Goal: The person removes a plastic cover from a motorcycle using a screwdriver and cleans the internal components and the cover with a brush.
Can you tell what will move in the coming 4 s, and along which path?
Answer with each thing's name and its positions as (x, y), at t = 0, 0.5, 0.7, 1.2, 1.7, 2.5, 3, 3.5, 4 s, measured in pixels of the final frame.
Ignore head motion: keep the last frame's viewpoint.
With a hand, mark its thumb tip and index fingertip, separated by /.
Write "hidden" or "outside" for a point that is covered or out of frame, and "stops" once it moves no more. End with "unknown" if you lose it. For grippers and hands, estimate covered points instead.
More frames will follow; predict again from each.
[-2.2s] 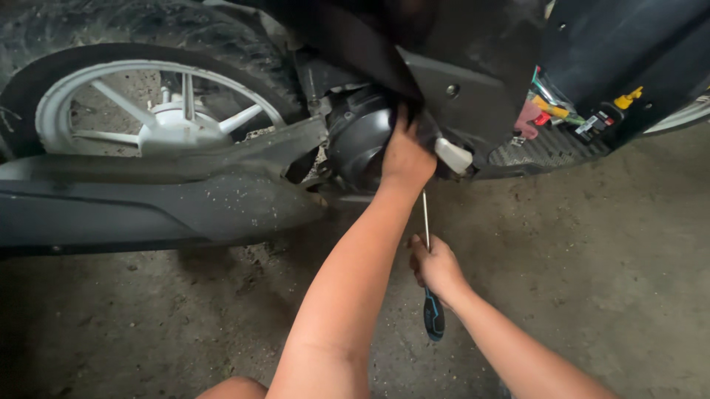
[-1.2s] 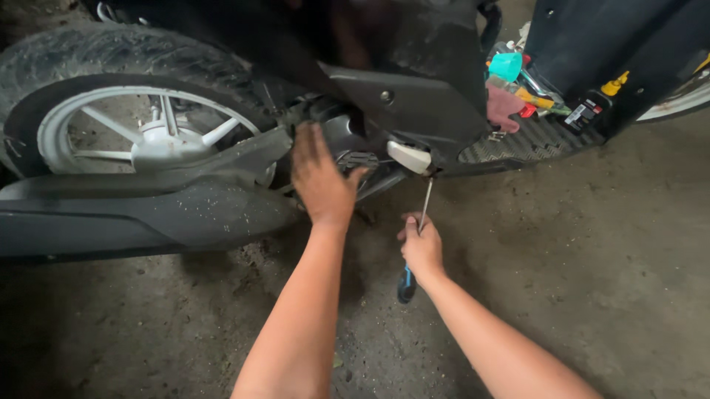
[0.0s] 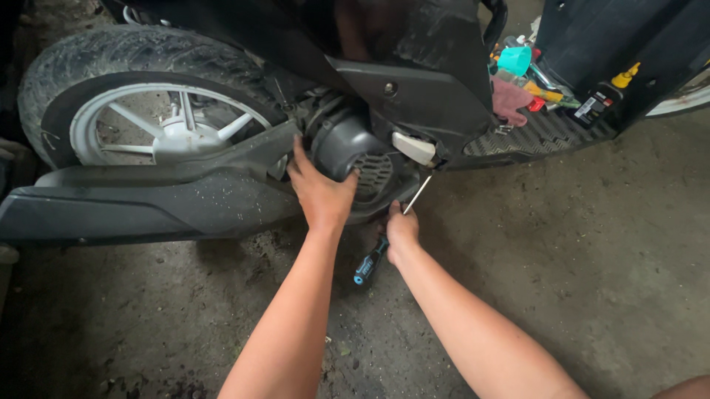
dark gray plastic fan cover: (361, 166) (369, 208) (355, 236) (397, 251) (454, 241) (400, 277) (367, 289) (434, 266) (306, 247)
blue and black screwdriver: (390, 233) (420, 264) (455, 256) (643, 78) (584, 73) (528, 114) (557, 114) stops
yellow and green paintbrush: (546, 94) (546, 94) (546, 94) (546, 94) (546, 94) (546, 94) (546, 94) (556, 59) outside
left hand: (356, 172)/(292, 134) (362, 241)/(317, 200) (342, 265)/(318, 213) (352, 258)/(377, 205) (392, 222)/(410, 179) (346, 288)/(347, 241) (312, 295)/(318, 272) (383, 277)/(389, 225) (258, 271)/(252, 187)
right hand: (396, 202)/(391, 207) (419, 230)/(416, 248) (457, 225)/(449, 242) (633, 46)/(617, 80) (576, 30)/(568, 81) (524, 94)/(525, 96) (559, 79)/(557, 77) (567, 68)/(582, 53) outside

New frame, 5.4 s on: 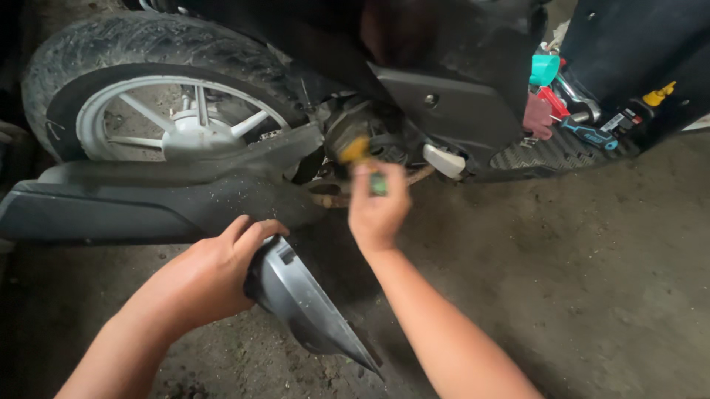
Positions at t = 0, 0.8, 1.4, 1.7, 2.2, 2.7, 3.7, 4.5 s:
dark gray plastic fan cover: (308, 301) (321, 296) stops
yellow and green paintbrush: (362, 161) (361, 161) (365, 174) (345, 184) (389, 184) (375, 203) (374, 192) (410, 199)
left hand: (256, 291)/(285, 227) (272, 290)/(298, 222) (272, 285)/(303, 216) (268, 281)/(305, 215) (271, 288)/(309, 218) (269, 291)/(305, 219) (262, 286)/(299, 216) (269, 270)/(301, 205)
right hand: (361, 168)/(370, 166) (357, 177)/(361, 174) (363, 188)/(366, 182) (353, 221)/(339, 210) (382, 208)/(383, 198) (368, 207)/(370, 203) (367, 209)/(368, 203) (413, 170)/(417, 179)

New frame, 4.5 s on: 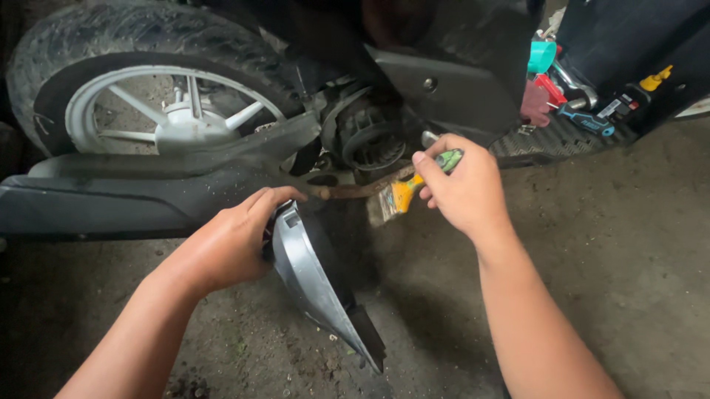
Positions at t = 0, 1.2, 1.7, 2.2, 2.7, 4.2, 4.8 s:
dark gray plastic fan cover: (319, 283) (431, 293) (449, 273) (456, 267) (476, 253) (646, 180) hidden
yellow and green paintbrush: (413, 185) (502, 219) (535, 219) (539, 226) (672, 184) outside hidden
left hand: (271, 259)/(302, 193) (391, 261)/(414, 224) (394, 229)/(399, 225) (421, 247)/(425, 242) (445, 234)/(437, 220) (673, 274)/(489, 139) unknown
right hand: (414, 155)/(419, 165) (455, 223)/(439, 215) (492, 217)/(495, 222) (497, 221)/(500, 226) (611, 173)/(620, 177) outside unknown

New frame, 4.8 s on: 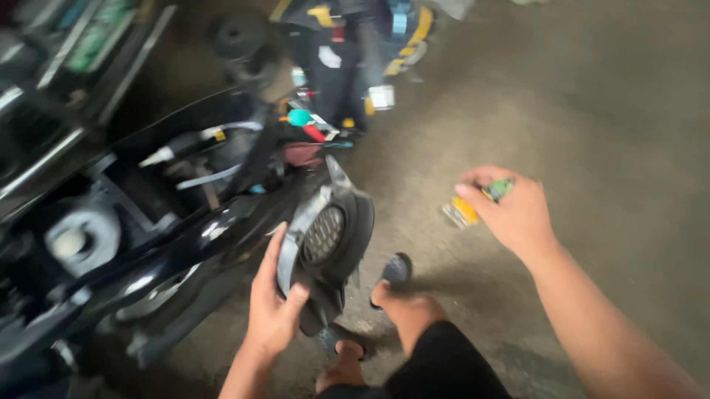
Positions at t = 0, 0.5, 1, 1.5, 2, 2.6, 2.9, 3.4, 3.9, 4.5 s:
dark gray plastic fan cover: (327, 246) (546, 120) (594, 61) (592, 97) (561, 114) (494, 23) outside outside outside outside
yellow and green paintbrush: (475, 203) (686, 146) outside outside outside outside outside outside outside outside
left hand: (309, 283)/(286, 226) (531, 117)/(495, 86) (584, 36)/(552, 30) (582, 72)/(557, 59) (545, 91)/(518, 73) (476, 10)/(447, 9) outside outside outside outside
right hand: (461, 190)/(467, 180) (685, 125)/(683, 123) outside outside outside outside outside outside outside outside

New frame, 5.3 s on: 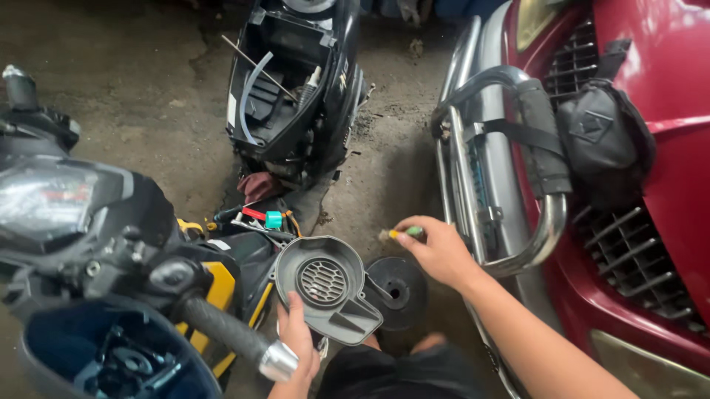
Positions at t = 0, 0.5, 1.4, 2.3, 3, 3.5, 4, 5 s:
dark gray plastic fan cover: (324, 288) (303, 255) (343, 217) (370, 156) (363, 170) (359, 180) (363, 179) (366, 182)
yellow and green paintbrush: (399, 234) (361, 178) (394, 106) (396, 134) (418, 119) (373, 141) (380, 132) (377, 155)
left hand: (289, 293)/(294, 282) (273, 263)/(278, 251) (323, 225)/(311, 221) (370, 158)/(358, 149) (346, 157)/(348, 156) (338, 168)/(340, 167) (349, 171)/(344, 164) (346, 171)/(343, 171)
right hand: (399, 237)/(398, 229) (360, 178)/(360, 173) (393, 100)/(393, 104) (388, 128)/(396, 132) (411, 108)/(414, 109) (375, 131)/(374, 130) (381, 123)/(383, 120) (381, 149)/(381, 147)

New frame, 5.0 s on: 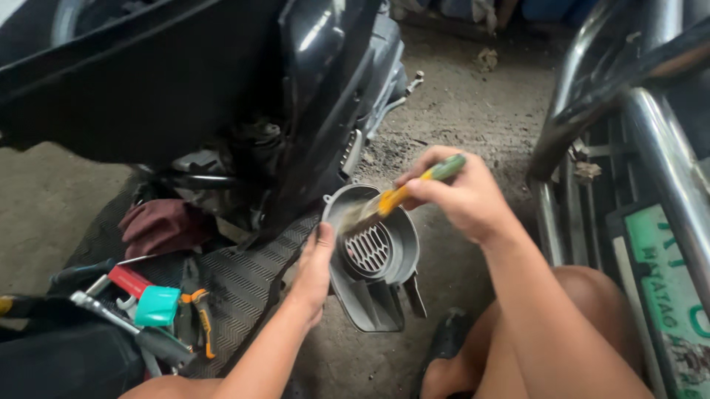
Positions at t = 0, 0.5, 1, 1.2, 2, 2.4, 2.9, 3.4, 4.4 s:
dark gray plastic fan cover: (369, 255) (368, 247) (364, 242) (366, 242) (371, 238) (381, 213) (393, 175) (430, 170) (429, 174)
yellow and green paintbrush: (399, 196) (379, 197) (382, 189) (373, 211) (383, 185) (405, 169) (488, 154) (492, 154) (524, 144)
left hand: (324, 225)/(328, 223) (323, 214)/(334, 214) (324, 208)/(333, 207) (326, 205)/(334, 205) (347, 201)/(343, 193) (367, 184)/(353, 170) (412, 205)/(376, 145) (442, 240)/(426, 162) (440, 235)/(424, 164)
right hand: (411, 184)/(411, 178) (389, 190)/(391, 186) (378, 198)/(381, 192) (375, 210)/(379, 203) (383, 198)/(386, 189) (409, 173)/(411, 163) (486, 137)/(497, 137) (497, 131)/(513, 144) (519, 125)/(527, 136)

